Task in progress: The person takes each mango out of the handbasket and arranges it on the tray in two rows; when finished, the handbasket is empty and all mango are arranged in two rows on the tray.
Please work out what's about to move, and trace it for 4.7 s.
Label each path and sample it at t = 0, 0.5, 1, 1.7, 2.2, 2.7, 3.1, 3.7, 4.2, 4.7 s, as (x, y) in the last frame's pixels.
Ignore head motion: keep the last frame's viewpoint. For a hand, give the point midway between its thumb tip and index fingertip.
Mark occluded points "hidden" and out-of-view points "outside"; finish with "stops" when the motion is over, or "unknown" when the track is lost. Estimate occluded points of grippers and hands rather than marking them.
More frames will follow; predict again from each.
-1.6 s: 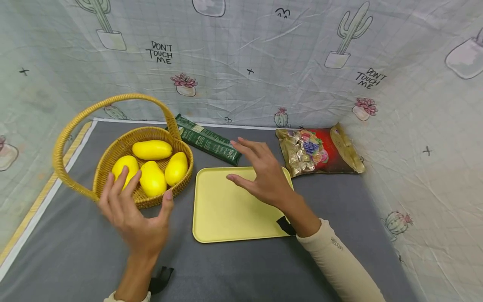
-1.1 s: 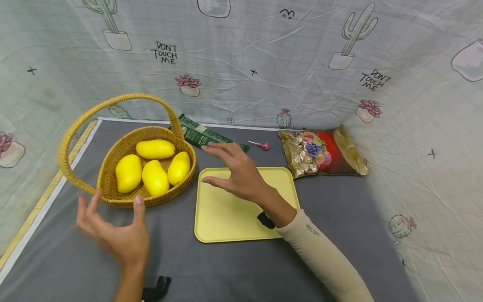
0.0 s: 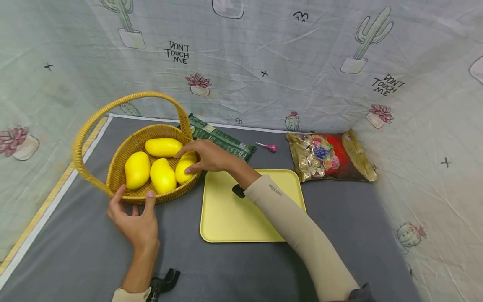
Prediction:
yellow mango: (186, 168) (183, 171) (179, 173) (177, 165) (186, 158) (211, 158) (222, 168) (222, 177) (222, 182) (225, 183)
right hand: (178, 166) (175, 173) (170, 174) (168, 163) (179, 156) (204, 156) (215, 166) (214, 176) (217, 181) (224, 181)

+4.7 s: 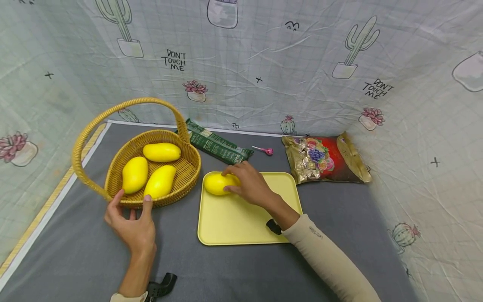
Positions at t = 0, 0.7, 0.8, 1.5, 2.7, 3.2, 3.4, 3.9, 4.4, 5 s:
yellow mango: (162, 152) (162, 152) (162, 152) (162, 152) (157, 153) (156, 154) (154, 153) (155, 153) (172, 156) (201, 161)
right hand: (221, 183) (212, 174) (204, 170) (165, 157) (152, 150) (154, 152) (152, 151) (156, 152) (173, 157) (201, 162)

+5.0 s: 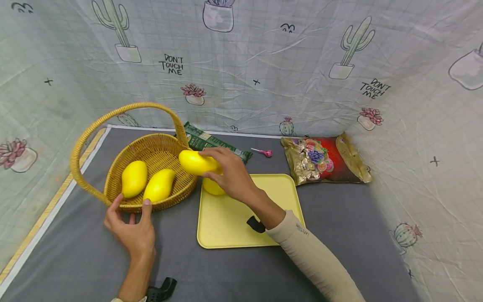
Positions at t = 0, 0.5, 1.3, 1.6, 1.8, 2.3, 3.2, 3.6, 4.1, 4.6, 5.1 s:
yellow mango: (199, 164) (225, 167) (265, 180) (267, 182) stops
yellow mango: (159, 186) (159, 186) (159, 186) (159, 186) (159, 186) (159, 186) (159, 186) (159, 186) (157, 186) (155, 182) (164, 171)
right hand: (199, 164) (225, 169) (264, 181) (266, 182) (266, 183) (251, 176) (172, 174) (158, 178) (151, 189) (150, 181) (160, 169)

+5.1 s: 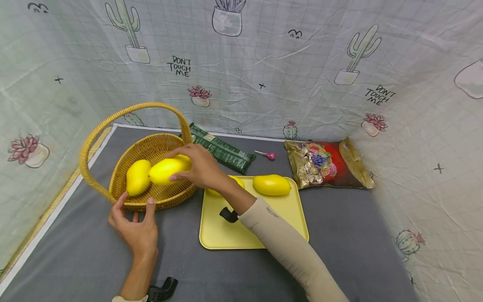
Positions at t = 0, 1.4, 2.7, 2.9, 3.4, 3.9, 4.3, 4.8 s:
yellow mango: (170, 170) (226, 211) (228, 219) stops
right hand: (166, 168) (221, 208) (180, 180) (167, 176) (139, 171) (130, 170) (130, 172) (133, 166)

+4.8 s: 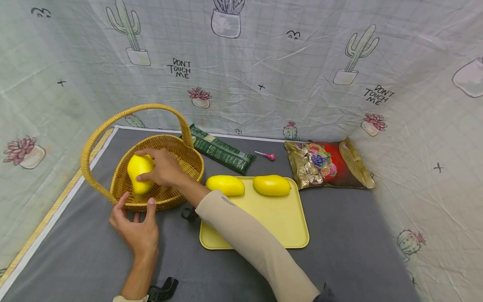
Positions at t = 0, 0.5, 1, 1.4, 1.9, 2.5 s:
yellow mango: (141, 174) (160, 172) (191, 177) (226, 181) (257, 195) (267, 209)
right hand: (133, 166) (152, 166) (186, 172) (222, 179) (254, 193) (264, 208)

